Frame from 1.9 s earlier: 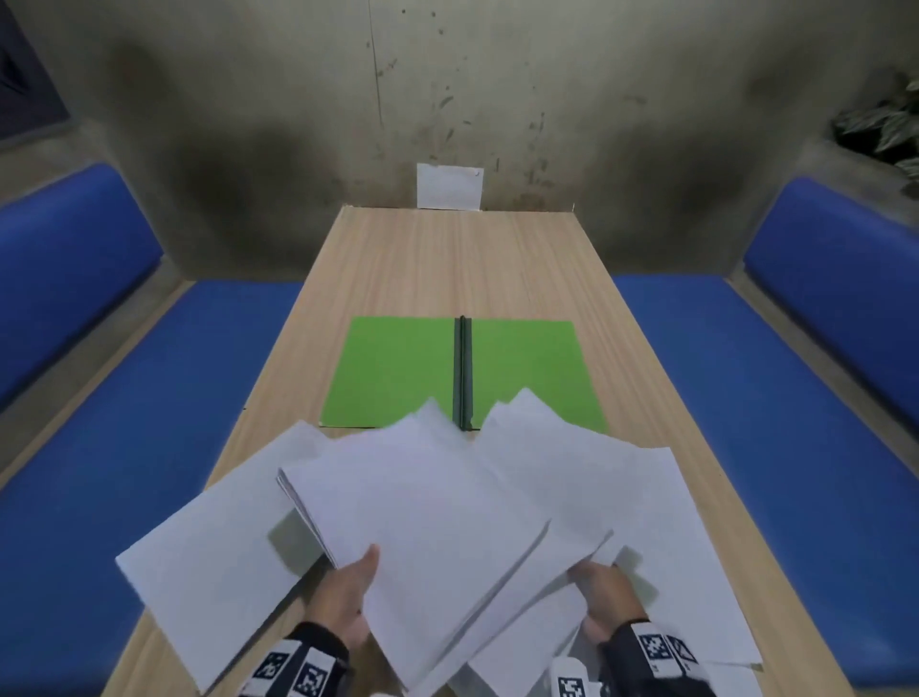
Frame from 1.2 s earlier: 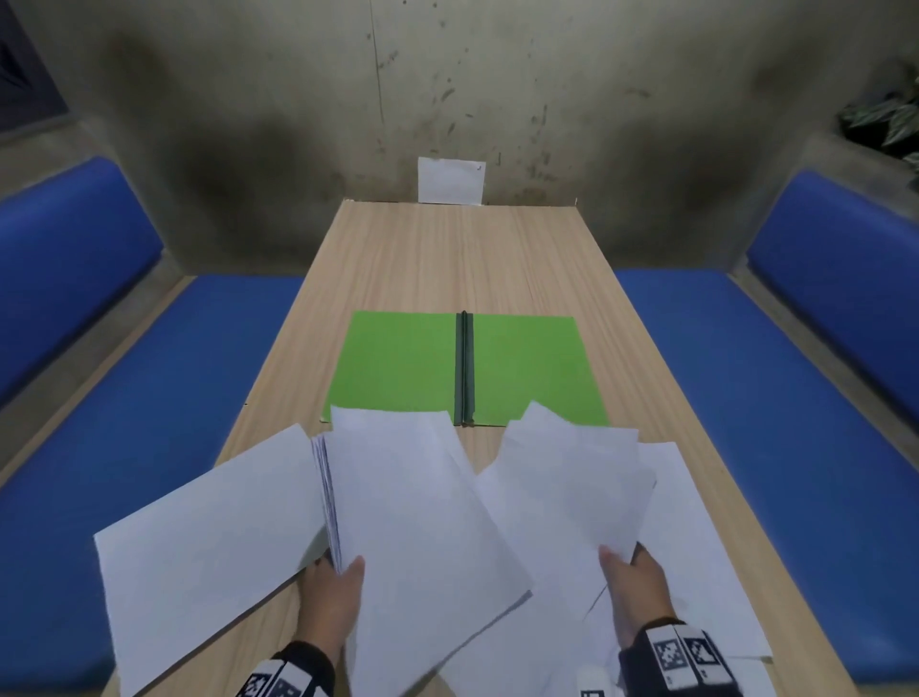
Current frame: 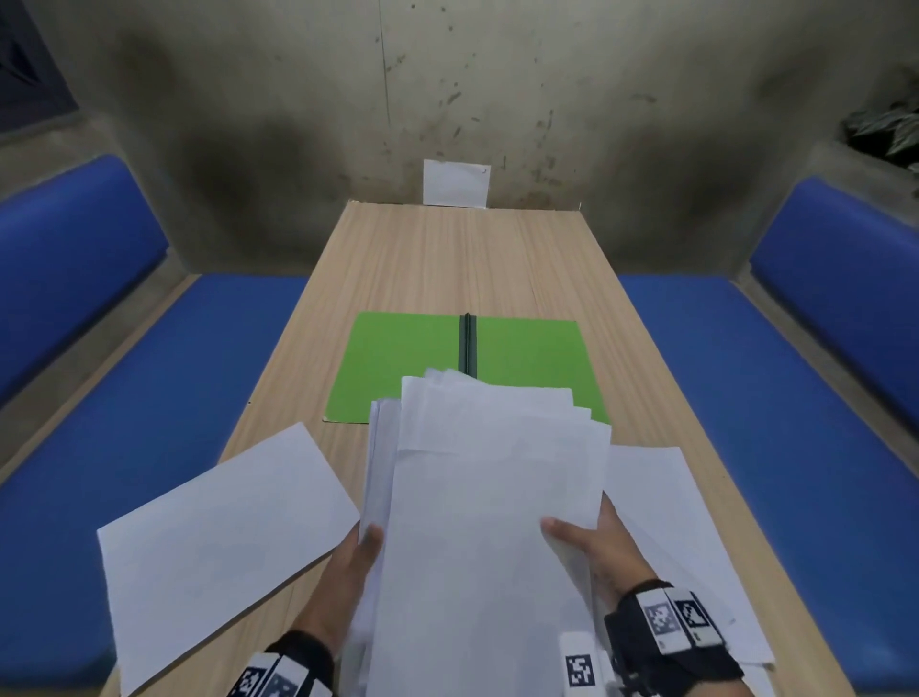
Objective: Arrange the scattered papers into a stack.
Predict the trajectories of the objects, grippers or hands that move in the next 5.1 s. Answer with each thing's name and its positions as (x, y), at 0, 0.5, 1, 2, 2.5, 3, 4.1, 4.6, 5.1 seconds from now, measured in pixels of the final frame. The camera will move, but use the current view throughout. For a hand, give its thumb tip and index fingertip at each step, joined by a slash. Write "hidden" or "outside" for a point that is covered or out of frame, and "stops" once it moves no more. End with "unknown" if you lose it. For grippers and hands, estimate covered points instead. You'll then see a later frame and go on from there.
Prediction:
stack of white papers: (485, 539) (477, 498) (470, 507) (533, 542) (446, 530) (450, 526) (393, 573) stops
white paper sheet: (220, 549) (220, 549) (220, 549) (431, 537) hidden hidden hidden hidden hidden
white paper sheet: (672, 546) (672, 546) (672, 546) (672, 546) (672, 546) (672, 546) (640, 555) (645, 448) (582, 598)
left hand: (395, 503)/(402, 510) (414, 520)/(397, 469) (361, 562)/(358, 504) (500, 564)/(518, 523) (377, 538)/(341, 461) (405, 586)/(412, 541) (335, 595)/(324, 573) (336, 590)/(314, 567) (338, 590)/(326, 570)
right hand: (537, 517)/(553, 482) (542, 518)/(539, 462) (528, 524)/(519, 519) (498, 506)/(495, 502) (517, 514)/(501, 509) (528, 474)/(516, 459) (698, 590)/(720, 576) (697, 466)/(705, 475) (644, 559)/(640, 555)

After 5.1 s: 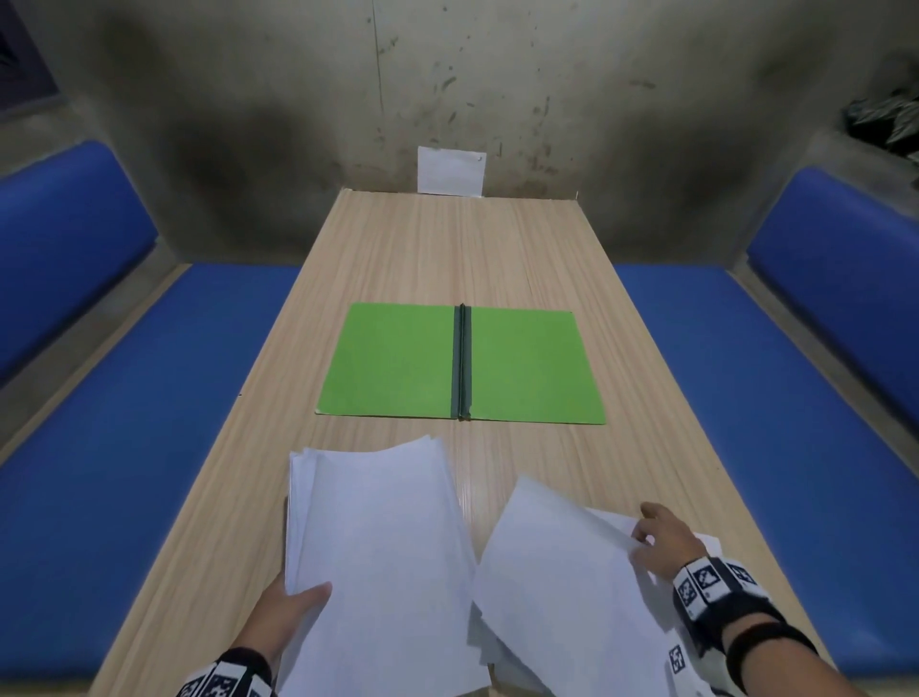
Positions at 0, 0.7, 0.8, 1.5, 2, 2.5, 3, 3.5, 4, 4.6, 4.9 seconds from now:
stack of white papers: (381, 571) (401, 567) (403, 567) (470, 528) (467, 485) (461, 488) (458, 488) (454, 489) (465, 514) (493, 463) (487, 467)
white paper sheet: (574, 592) (622, 447) (605, 430) hidden hidden hidden hidden hidden hidden hidden hidden
white paper sheet: (620, 525) (592, 575) (561, 567) hidden hidden hidden hidden hidden hidden hidden hidden
left hand: (330, 583)/(318, 563) (326, 589)/(336, 552) (336, 584)/(343, 544) (416, 519)/(401, 502) (413, 481)/(400, 437) (364, 402)/(372, 417) (409, 473)/(402, 441) (390, 474)/(363, 428) (425, 471)/(416, 503) (400, 458)/(402, 450) (439, 490)/(406, 446)
right hand: (637, 551)/(633, 547) (693, 469)/(684, 451) (663, 464)/(662, 449) (506, 548)/(513, 524) (518, 483)/(532, 444) (556, 394)/(560, 434) (511, 477)/(523, 450) (500, 496)/(512, 492) (517, 468)/(520, 462) (563, 463)/(574, 444) (524, 494)/(545, 455)

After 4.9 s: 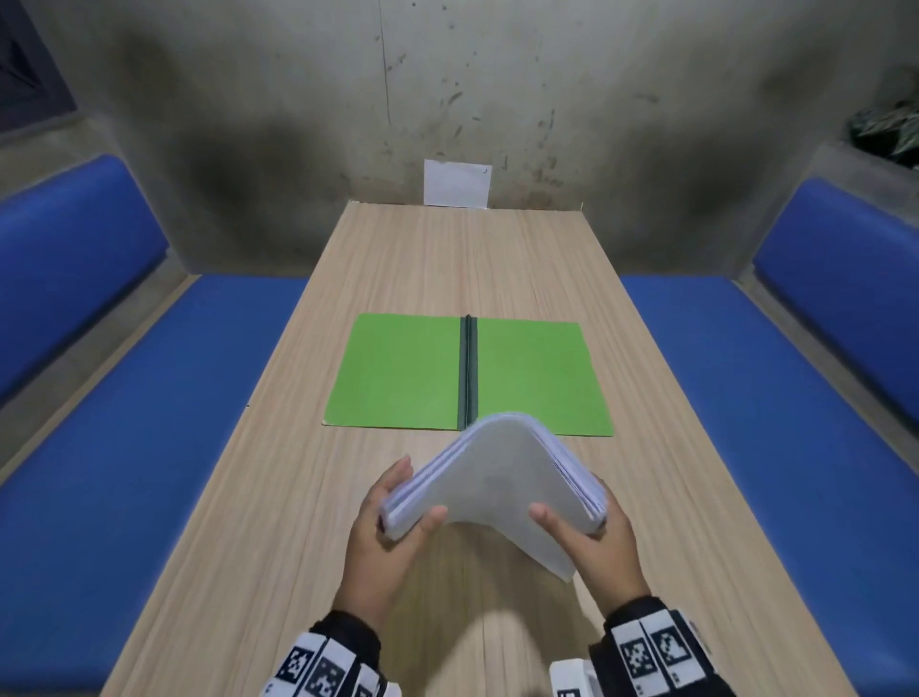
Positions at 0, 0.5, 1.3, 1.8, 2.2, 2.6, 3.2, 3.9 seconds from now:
stack of white papers: (495, 481) (488, 487) (480, 477) (483, 500) (488, 496) (480, 499) (482, 496) (484, 514)
left hand: (447, 504)/(414, 460) (389, 434)/(381, 425) (384, 453)/(370, 436) (388, 454)/(368, 439) (420, 478)/(381, 455) (382, 470)/(364, 458) (393, 484)/(359, 427) (400, 476)/(416, 465)
right hand: (532, 508)/(554, 469) (592, 448)/(582, 464) (575, 473)/(575, 464) (585, 458)/(585, 463) (556, 498)/(577, 469) (569, 499)/(585, 470) (582, 467)/(569, 456) (566, 489)/(581, 451)

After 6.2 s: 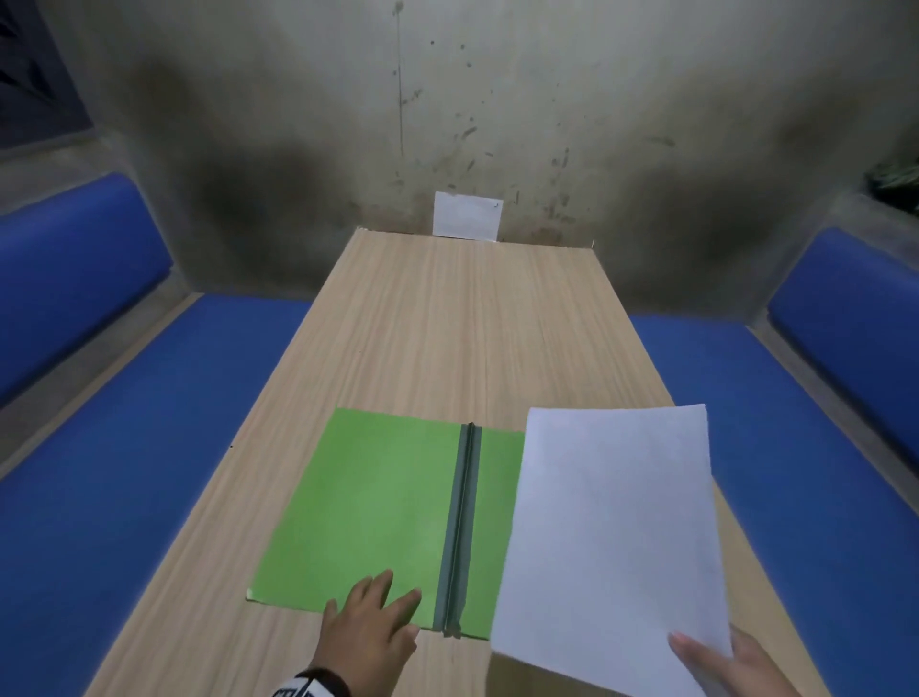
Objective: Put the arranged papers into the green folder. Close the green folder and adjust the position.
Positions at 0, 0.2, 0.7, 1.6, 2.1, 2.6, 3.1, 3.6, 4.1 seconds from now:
green folder: (438, 523) (426, 570) (430, 596) (422, 591) (564, 593) (565, 602) (551, 598) (448, 566) (356, 576)
stack of white papers: (613, 543) (567, 566) (543, 586) (542, 590) hidden hidden hidden hidden hidden
left hand: (417, 623)/(421, 579) outside/(418, 645) outside/(399, 674) (289, 576)/(293, 565) (507, 687)/(519, 648) outside/(523, 657) (466, 661)/(441, 621) (344, 649)/(343, 611) (244, 667)/(241, 629)
right hand: (662, 645)/(647, 612) (625, 672)/(613, 628) (595, 667)/(592, 638) (632, 675)/(633, 645) (658, 665)/(643, 660) (683, 665)/(672, 662) (615, 681)/(643, 673) (548, 655)/(538, 631) (445, 650)/(454, 615)

